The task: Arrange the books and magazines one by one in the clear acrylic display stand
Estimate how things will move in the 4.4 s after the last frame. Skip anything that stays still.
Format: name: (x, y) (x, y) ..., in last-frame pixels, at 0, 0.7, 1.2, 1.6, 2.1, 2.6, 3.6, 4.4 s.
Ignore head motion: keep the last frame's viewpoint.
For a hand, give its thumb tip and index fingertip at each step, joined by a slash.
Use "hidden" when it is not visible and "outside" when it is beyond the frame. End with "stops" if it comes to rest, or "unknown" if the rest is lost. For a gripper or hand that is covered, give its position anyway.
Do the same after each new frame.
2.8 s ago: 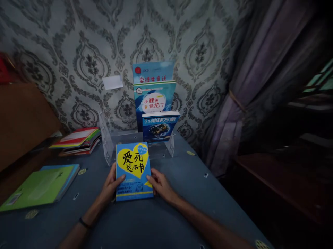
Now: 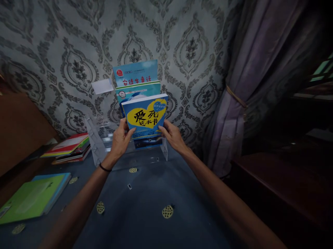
blue book with yellow heart: (147, 120) (148, 123) (148, 127) (147, 129) stops
left hand: (135, 128)/(131, 120) (137, 131)/(133, 126) (136, 135)/(133, 132) (136, 138)/(132, 138) (134, 139)/(132, 138) (134, 138)/(130, 133) (131, 136)/(130, 130) (131, 135)/(132, 124)
right hand: (159, 126)/(160, 129) (159, 130)/(161, 129) (160, 131)/(161, 129) (160, 131)/(161, 122) (162, 130)/(159, 120) (161, 129)/(159, 120) (161, 129)/(159, 125) (159, 127)/(158, 116)

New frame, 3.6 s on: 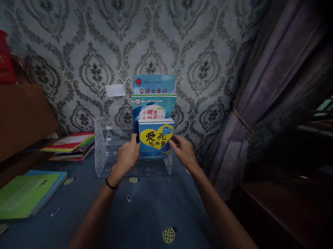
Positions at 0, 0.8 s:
left hand: (138, 143)/(137, 137) (138, 143)/(141, 131)
right hand: (169, 140)/(167, 136) (168, 138)/(167, 127)

